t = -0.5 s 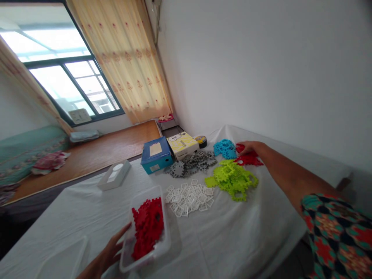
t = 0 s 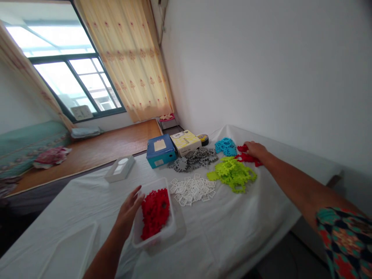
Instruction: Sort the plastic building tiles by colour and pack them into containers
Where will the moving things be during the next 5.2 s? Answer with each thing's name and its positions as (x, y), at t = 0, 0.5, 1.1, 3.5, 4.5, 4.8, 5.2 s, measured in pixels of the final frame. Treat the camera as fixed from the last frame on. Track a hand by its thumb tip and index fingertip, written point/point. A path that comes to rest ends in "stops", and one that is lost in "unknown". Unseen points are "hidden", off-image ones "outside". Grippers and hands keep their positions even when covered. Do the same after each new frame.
bunch of red tiles: (244, 149) (254, 147) (159, 200) hidden hidden hidden hidden
bunch of red gear tiles: hidden (246, 160) (246, 160) (250, 158) (245, 159) (245, 157) (235, 153)
right hand: (247, 152)/(245, 146) (253, 150)/(253, 145) (165, 201)/(153, 201) (246, 162)/(248, 153) (245, 161)/(243, 154) (245, 161)/(241, 156) unknown

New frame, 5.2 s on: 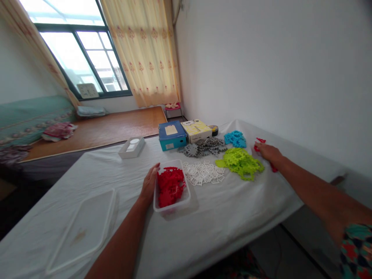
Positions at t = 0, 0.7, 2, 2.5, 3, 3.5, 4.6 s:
bunch of red gear tiles: (248, 143) (234, 132) hidden hidden hidden hidden hidden
small bunch of red tiles: hidden hidden (268, 149) (262, 143) (263, 147) (263, 149) (166, 165)

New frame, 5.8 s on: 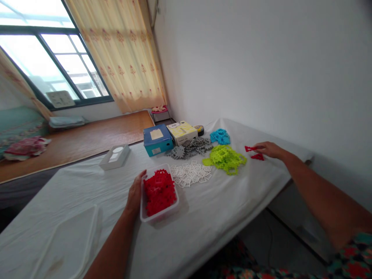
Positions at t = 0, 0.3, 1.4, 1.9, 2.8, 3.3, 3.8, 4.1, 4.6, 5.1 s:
clear plastic lid: (67, 246) (67, 246) (67, 246) (67, 246) (60, 260) (36, 275) (59, 266) (49, 268) (72, 226) (146, 193)
red triangular tile: (251, 149) (256, 158) (251, 159) (216, 169) (133, 196) (117, 210) (116, 214) (130, 187) (139, 192) hidden
long red triangular tile: (258, 157) (263, 158) (257, 162) (228, 170) (152, 193) hidden hidden hidden hidden hidden
left hand: (141, 177)/(145, 172) (140, 179)/(145, 173) (141, 194)/(143, 180) (102, 237)/(100, 220) (71, 276)/(80, 248) outside/(25, 268) (87, 269)/(86, 255) (60, 275)/(66, 259) (16, 265)/(28, 248) (126, 212)/(126, 198)
right hand: (255, 151)/(253, 152) (261, 161)/(260, 160) (251, 155)/(254, 157) unknown

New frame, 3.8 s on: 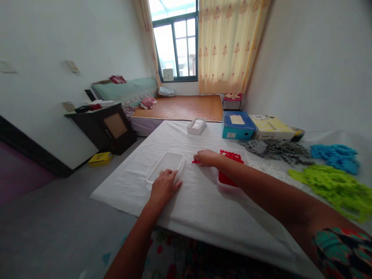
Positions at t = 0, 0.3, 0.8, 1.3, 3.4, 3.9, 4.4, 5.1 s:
clear plastic container: (231, 173) (231, 173) (231, 173) (231, 173) outside outside outside outside
clear plastic lid: (167, 168) (165, 166) (185, 152) (238, 160) outside outside outside outside
red triangular tile: (196, 161) (219, 149) (228, 156) hidden hidden hidden hidden hidden
left hand: (178, 180)/(177, 172) (170, 173)/(171, 167) (168, 154)/(168, 149) (221, 163)/(217, 155) (229, 166)/(223, 161) (211, 162)/(204, 158) (195, 148)/(192, 145) (194, 131)/(198, 129)
right hand: (199, 165)/(196, 163) (219, 160)/(215, 151) (225, 162)/(219, 164) (251, 161)/(247, 150) outside outside outside (290, 205)/(285, 201)

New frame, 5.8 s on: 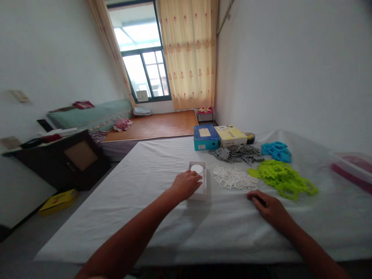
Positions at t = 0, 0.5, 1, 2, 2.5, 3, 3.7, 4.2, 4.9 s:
shallow white cardboard box: (197, 181) (200, 181) (206, 181) stops
white moulded plastic insert: (197, 174) (199, 174) (200, 176) (174, 174) stops
bunch of blue gear tiles: (276, 151) (276, 151) (276, 151) (276, 151) (276, 151) (276, 151) (272, 147) (271, 146) (288, 141)
left hand: (202, 184)/(202, 183) (200, 179)/(199, 175) (203, 187)/(200, 177) (181, 170)/(180, 169) (194, 176)/(193, 170) (196, 174)/(194, 169) stops
right hand: (253, 200)/(248, 198) (255, 203)/(248, 201) (253, 204)/(248, 201) (253, 204)/(248, 202) (275, 168)/(268, 165) (267, 151)/(275, 138) (268, 153)/(275, 141) (271, 151)/(275, 140) (286, 142)/(292, 135)

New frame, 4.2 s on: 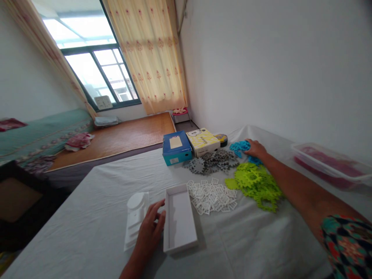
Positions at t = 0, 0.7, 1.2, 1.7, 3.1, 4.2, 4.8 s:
bunch of blue gear tiles: (244, 147) (257, 141) (209, 168) (174, 202) (179, 215) stops
left hand: (165, 213)/(166, 202) (165, 214)/(167, 202) (165, 215)/(168, 203) (164, 218)/(164, 199) (166, 223)/(173, 216) (158, 217)/(165, 207) (162, 215)/(166, 207)
right hand: (244, 152)/(246, 140) (256, 143)/(260, 134) (212, 174)/(206, 160) (186, 207)/(177, 197) (170, 185)/(172, 182) (173, 199)/(172, 192) (265, 161)/(249, 149)

